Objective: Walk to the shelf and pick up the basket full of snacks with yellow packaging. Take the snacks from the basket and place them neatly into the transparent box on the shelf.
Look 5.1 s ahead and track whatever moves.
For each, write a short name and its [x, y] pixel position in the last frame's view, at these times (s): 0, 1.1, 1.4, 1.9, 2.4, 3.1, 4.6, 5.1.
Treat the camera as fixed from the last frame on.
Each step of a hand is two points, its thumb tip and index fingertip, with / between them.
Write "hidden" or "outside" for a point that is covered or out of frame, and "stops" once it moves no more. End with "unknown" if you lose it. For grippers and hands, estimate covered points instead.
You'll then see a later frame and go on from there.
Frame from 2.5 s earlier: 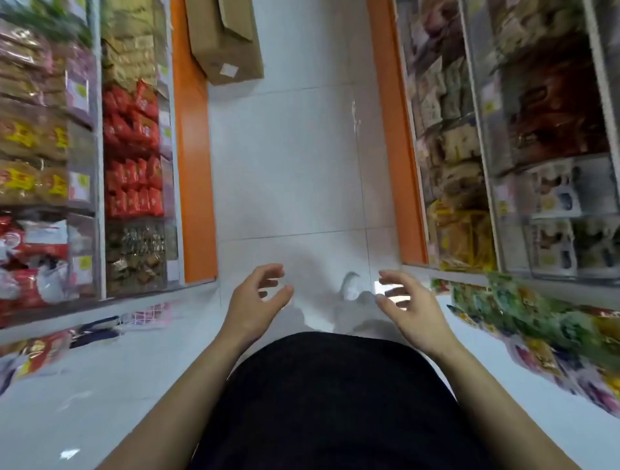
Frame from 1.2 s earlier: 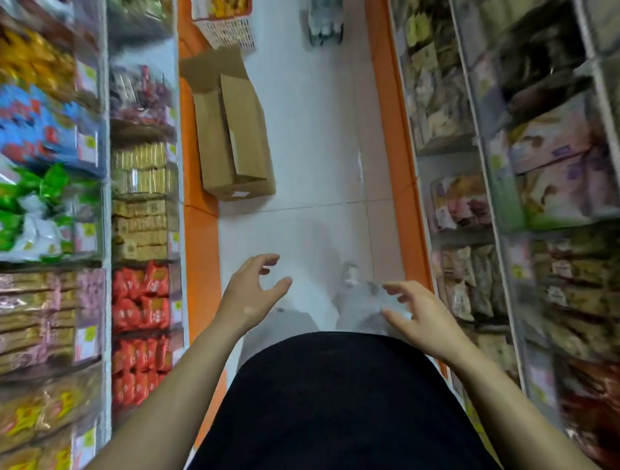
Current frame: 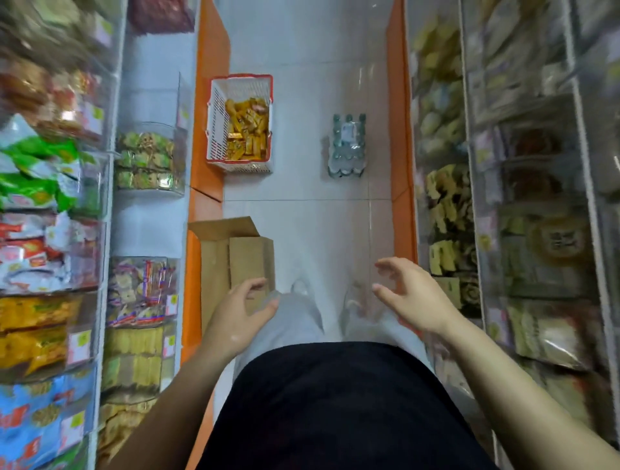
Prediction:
yellow snack packet: hidden hidden hidden hidden hidden hidden [241, 118] [231, 94]
yellow snack packet: hidden hidden hidden hidden hidden hidden [240, 124] [229, 101]
yellow snack packet: hidden hidden hidden hidden hidden hidden [242, 135] [227, 110]
yellow snack packet: hidden hidden hidden hidden hidden hidden [236, 142] [220, 115]
left hand: [276, 298]/[266, 280] outside outside outside [225, 71]/[221, 83] [263, 143]/[248, 147] [238, 128]/[236, 144] [226, 106]/[219, 108]
right hand: [374, 285]/[377, 262] outside outside outside [231, 48]/[234, 46] [262, 118]/[251, 126] [233, 119]/[236, 125] [223, 93]/[225, 98]

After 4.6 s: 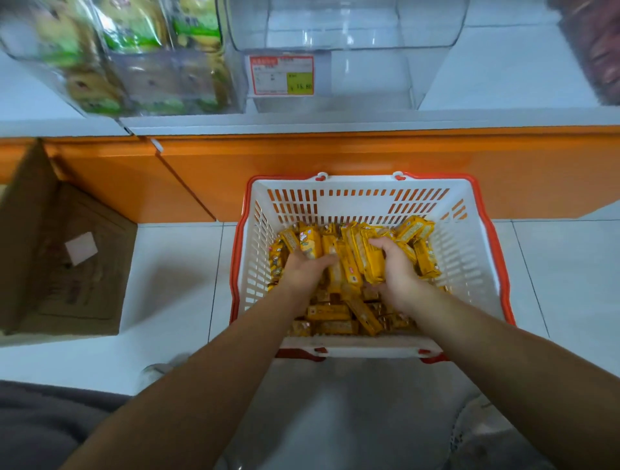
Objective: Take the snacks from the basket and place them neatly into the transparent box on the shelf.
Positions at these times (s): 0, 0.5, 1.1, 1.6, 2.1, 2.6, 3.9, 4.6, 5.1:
yellow snack packet: [375, 256] [411, 227] [393, 167] [405, 128] [393, 140] [402, 113] outside stops
yellow snack packet: [357, 254] [382, 225] [361, 157] [355, 118] [320, 108] [280, 50] outside outside outside
yellow snack packet: [332, 262] [337, 217] [323, 153] [314, 145] hidden hidden hidden outside outside
yellow snack packet: [310, 246] [309, 192] [285, 122] [283, 118] [265, 77] [219, 17] outside outside outside
left hand: [341, 251]/[313, 246] [347, 213]/[346, 190] [340, 126]/[329, 116] [325, 108]/[326, 109] [346, 69]/[326, 83] [304, 3]/[293, 29] outside outside outside
right hand: [365, 237]/[357, 243] [408, 199]/[391, 207] [388, 144]/[361, 148] [376, 130]/[365, 113] [388, 110]/[377, 110] [411, 60]/[399, 47] outside outside [317, 3]/outside

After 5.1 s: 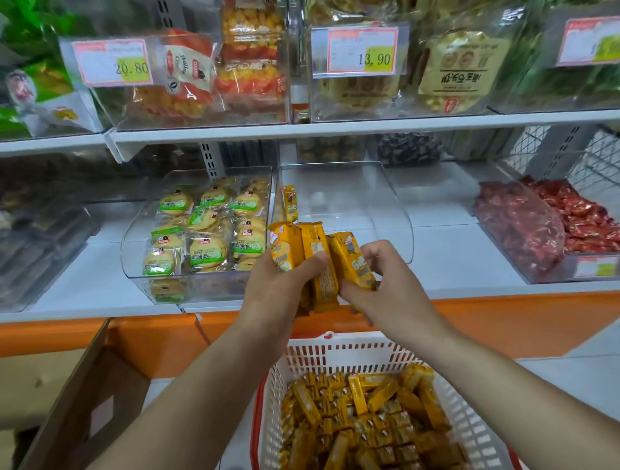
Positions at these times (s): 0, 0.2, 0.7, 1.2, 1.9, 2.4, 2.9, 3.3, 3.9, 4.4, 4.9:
yellow snack packet: [353, 264] [350, 264] [309, 205] stops
yellow snack packet: [319, 266] [314, 261] [250, 236] [262, 236] [332, 254] [358, 262] [353, 250] [325, 209] [318, 204] stops
yellow snack packet: [287, 255] [283, 249] [224, 223] [235, 223] [302, 249] [315, 251] [295, 248] [259, 225] [258, 229] [308, 244] [339, 262]
left hand: [323, 254]/[320, 246] [319, 248]/[317, 241] [255, 222]/[251, 219] [263, 224]/[259, 219] [328, 253]/[332, 248] [350, 250]/[343, 253] [325, 250]/[317, 252] [278, 224]/[275, 227] [276, 232]/[258, 219] [328, 256]/[311, 234] [340, 255]/[323, 236]
right hand: [333, 277]/[351, 260] [353, 254]/[355, 248] [307, 209]/[312, 197] [304, 208]/[312, 201] [322, 277]/[330, 247] [357, 260]/[347, 257] [352, 248]/[355, 225] [325, 205]/[327, 190] [315, 198]/[320, 182] [320, 231]/[310, 217] [349, 286]/[357, 282]

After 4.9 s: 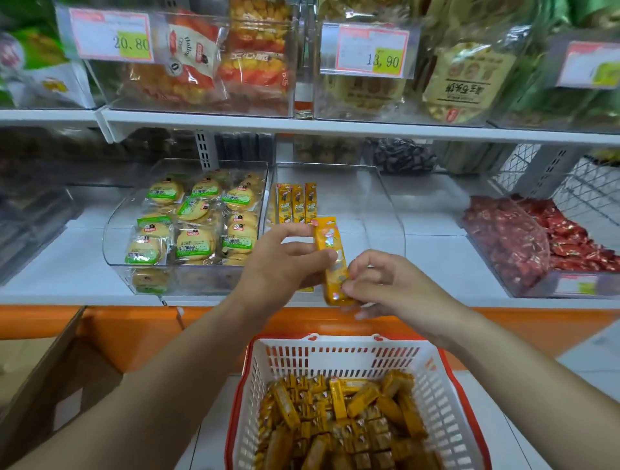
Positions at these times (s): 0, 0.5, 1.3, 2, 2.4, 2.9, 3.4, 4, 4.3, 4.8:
yellow snack packet: [332, 262] [326, 247] [325, 206] stops
yellow snack packet: hidden hidden hidden hidden hidden hidden hidden hidden [361, 388] [411, 341]
yellow snack packet: hidden hidden hidden hidden hidden hidden hidden hidden [348, 395] [388, 351]
yellow snack packet: hidden hidden hidden hidden hidden hidden hidden [323, 410] [323, 390] [361, 339]
yellow snack packet: hidden hidden hidden hidden hidden hidden hidden [310, 403] [311, 376] [334, 318]
left hand: [334, 255]/[318, 234] [325, 238]/[314, 219] [288, 255]/[260, 225] [330, 342]/[322, 330] [313, 406]/[289, 384] [298, 406]/[286, 389] [310, 426]/[295, 393] [321, 407]/[307, 384] [325, 372]/[305, 356] [358, 306]/[356, 301]
right hand: [341, 287]/[349, 283] [334, 231]/[330, 210] [327, 199]/[332, 186] [357, 306]/[356, 297] [362, 400]/[361, 395] [342, 393]/[341, 383] [329, 388]/[337, 387] [342, 441]/[345, 411] [345, 409]/[354, 389] [379, 358]/[385, 328]

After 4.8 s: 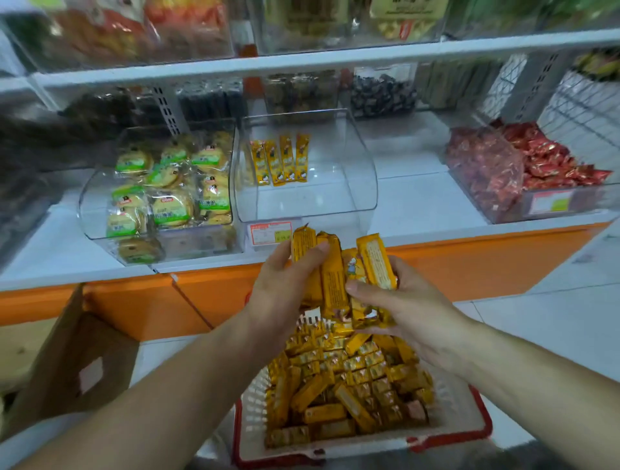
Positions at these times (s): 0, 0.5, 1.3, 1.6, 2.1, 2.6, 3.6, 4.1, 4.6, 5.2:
yellow snack packet: [377, 269] [356, 258] [352, 254] [352, 260] [344, 205] [315, 156] [307, 157] stops
yellow snack packet: [356, 281] [332, 260] [310, 251] [311, 253] [274, 207] [239, 192] [251, 193] [304, 201] [310, 199] [318, 156]
yellow snack packet: [332, 274] [308, 258] [293, 267] [294, 270] hidden hidden [235, 199] [277, 211] [285, 210] [237, 193]
yellow snack packet: [305, 259] [284, 242] [277, 240] [279, 242] [243, 197] [211, 183] [221, 188] [256, 200] [264, 199] [216, 183]
left hand: [325, 245]/[325, 242] [319, 248]/[310, 236] [317, 238]/[306, 236] [321, 241]/[309, 236] [281, 195]/[269, 191] [244, 176]/[229, 172] [255, 181]/[241, 177] [288, 196]/[283, 195] [296, 199]/[289, 191] [242, 181]/[234, 170]
right hand: [345, 287]/[354, 262] [335, 278]/[335, 248] [354, 235]/[339, 228] [326, 266]/[337, 239] [334, 190]/[343, 175] [311, 154]/[315, 139] [297, 150]/[303, 140] [304, 211]/[301, 184] [310, 195]/[314, 175] [322, 154]/[321, 136]

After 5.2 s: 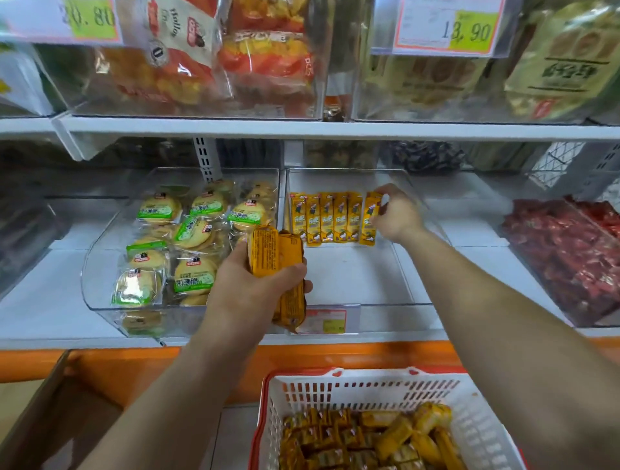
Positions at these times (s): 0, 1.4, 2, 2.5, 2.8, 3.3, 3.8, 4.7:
yellow snack packet: [292, 278] [406, 313] [423, 323] [427, 261] [398, 214] [389, 214] [407, 218] [407, 218]
yellow snack packet: [264, 260] [349, 304] [342, 311] [319, 281] [311, 281] [319, 283] [391, 293] [444, 311]
left hand: [299, 261]/[288, 244] [380, 288]/[389, 283] [381, 297]/[374, 293] [347, 268]/[325, 251] [329, 270]/[315, 254] [337, 273]/[326, 260] [402, 320]/[391, 265] [442, 322]/[427, 301]
right hand: [375, 216]/[373, 196] [421, 332]/[396, 314] [444, 348]/[426, 305] [442, 252]/[452, 238] [399, 204]/[400, 190] [394, 192]/[391, 185] [426, 270]/[411, 253] [482, 302]/[456, 266]

